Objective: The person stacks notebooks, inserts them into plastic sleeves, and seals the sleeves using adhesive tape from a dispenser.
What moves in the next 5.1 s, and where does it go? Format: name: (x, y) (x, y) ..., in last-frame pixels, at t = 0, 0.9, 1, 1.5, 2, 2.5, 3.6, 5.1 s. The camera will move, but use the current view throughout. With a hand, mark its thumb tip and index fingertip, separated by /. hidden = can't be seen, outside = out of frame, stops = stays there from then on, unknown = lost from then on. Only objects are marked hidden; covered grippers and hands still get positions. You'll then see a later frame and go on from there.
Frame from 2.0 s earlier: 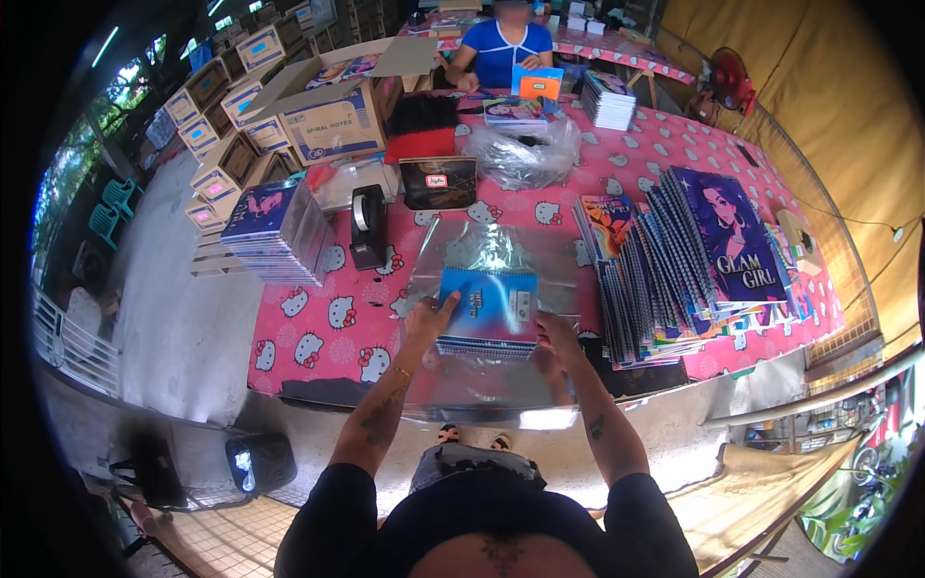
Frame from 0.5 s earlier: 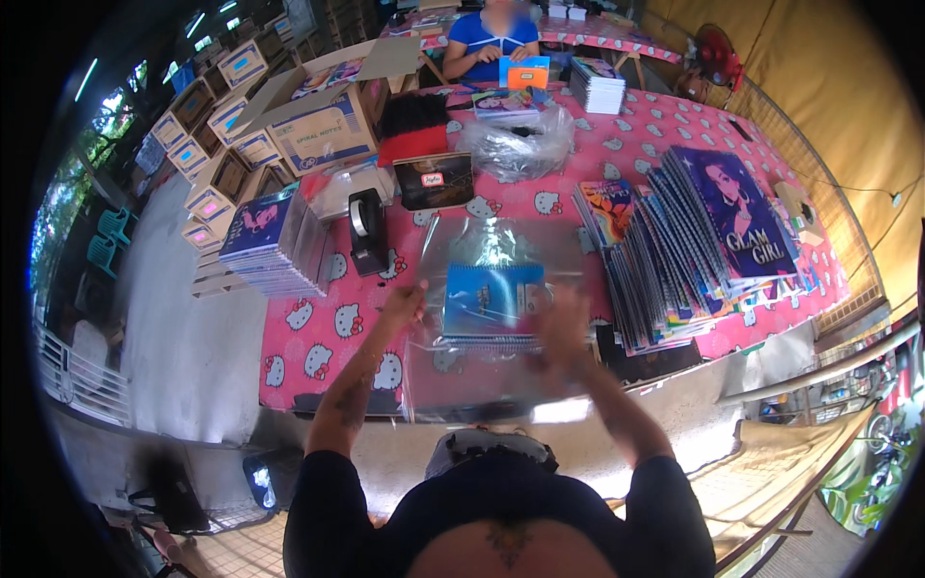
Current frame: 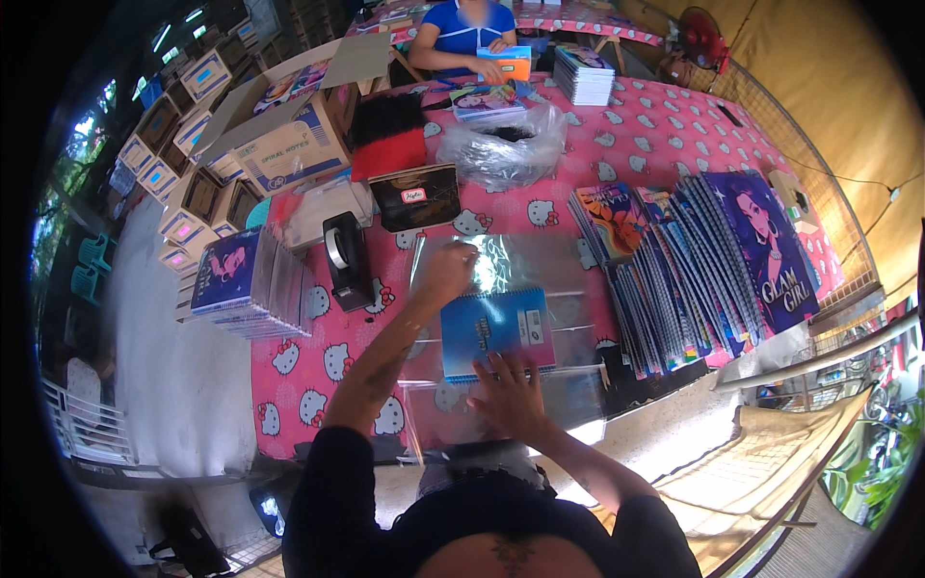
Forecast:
left hand: (477, 255)/(472, 255) (493, 267)/(493, 245) (493, 273)/(492, 251) (501, 340)/(504, 326) (481, 341)/(482, 328) (416, 298)/(424, 306) (505, 349)/(505, 335) (352, 306)/(347, 313)
right hand: (475, 402)/(479, 364) (479, 399)/(478, 364) (478, 398)/(476, 364) (473, 390)/(480, 358) (512, 335)/(504, 321) (509, 339)/(502, 324) (484, 389)/(485, 358) (519, 381)/(518, 350)

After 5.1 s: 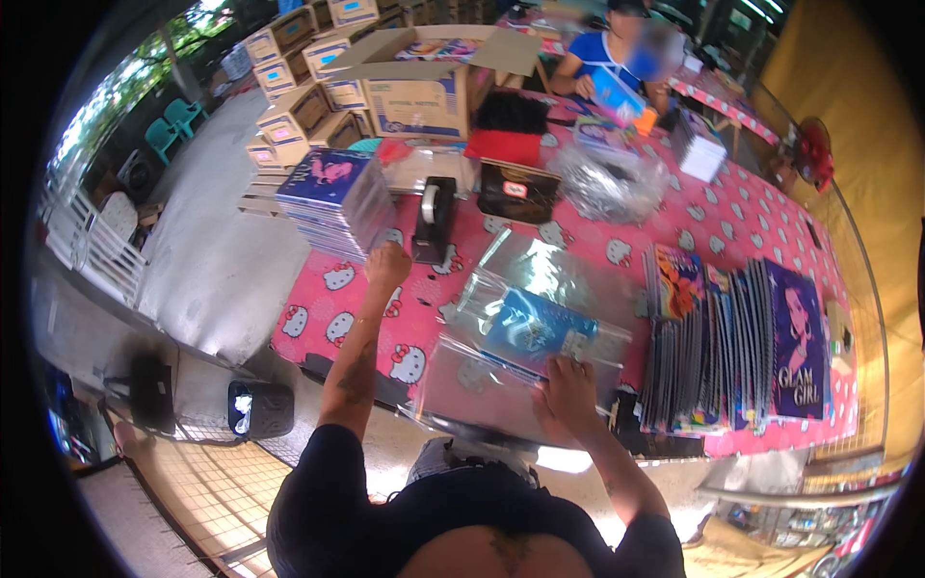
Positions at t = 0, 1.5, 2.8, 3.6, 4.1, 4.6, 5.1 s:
clear plastic wrapping sheet: (538, 335) (529, 316) (528, 314) (534, 306) stops
left hand: (421, 259)/(414, 264) (425, 243)/(417, 230) (549, 296)/(557, 294) (503, 298)/(520, 268) (518, 300)/(524, 253) (471, 219)/(462, 216) (414, 249)/(416, 251)
right hand: (539, 387)/(551, 359) (566, 335)/(577, 308) (542, 347)/(537, 310) (559, 320)/(561, 271) (553, 299)/(557, 279) (559, 292)/(562, 280) (559, 291)/(561, 282)

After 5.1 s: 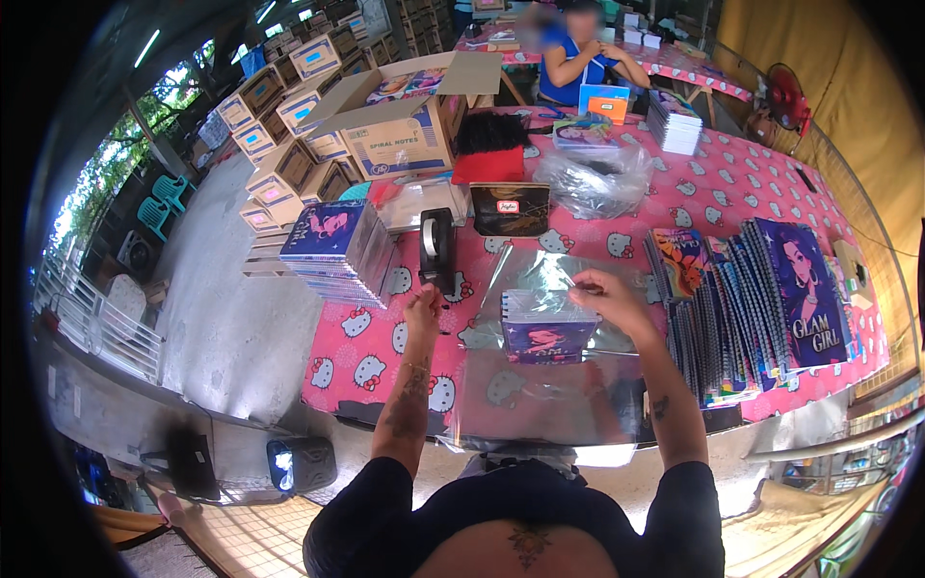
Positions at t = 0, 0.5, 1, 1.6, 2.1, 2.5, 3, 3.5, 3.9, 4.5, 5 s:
stack of spiral notebooks with blue and purple covers: (549, 327) (545, 329) (546, 339) (559, 350) (550, 350) (543, 350) (542, 349) (543, 351) (549, 357) stops
clear plastic wrapping sheet: (549, 314) (547, 315) (546, 334) (560, 332) (549, 341) (543, 342) (543, 340) (544, 341) (550, 349) (553, 332) (553, 343)
left hand: (425, 282)/(427, 284) (544, 291)/(540, 288) (565, 330)/(563, 277) (520, 326)/(509, 294) (435, 261)/(433, 265) (428, 271)/(424, 274) (435, 285)/(436, 274) (510, 303)/(518, 298) (565, 326)/(575, 315) (530, 288)/(521, 270) (533, 326)/(539, 290)
right hand: (570, 295)/(570, 286) (567, 297)/(566, 283) (563, 353)/(561, 319) (582, 347)/(583, 313) (525, 346)/(532, 310) (513, 334)/(521, 311) (506, 335)/(516, 305) (565, 361)/(569, 334) (571, 374)/(559, 340) (563, 297)/(563, 292) (578, 344)/(566, 298)

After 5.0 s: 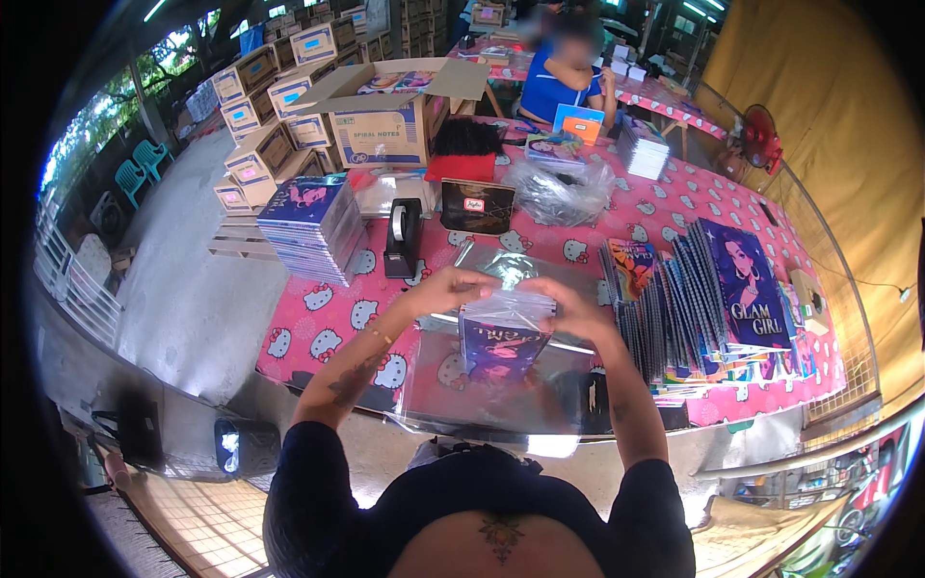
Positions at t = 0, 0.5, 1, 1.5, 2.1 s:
left hand: (487, 304)/(496, 274) (492, 329)/(499, 298) (484, 261)/(487, 264) (392, 266)/(394, 266) (503, 298)/(496, 307)
right hand: (528, 326)/(520, 283) (522, 327)/(526, 314) (524, 304)/(524, 288) (530, 305)/(528, 293) (521, 304)/(524, 280)

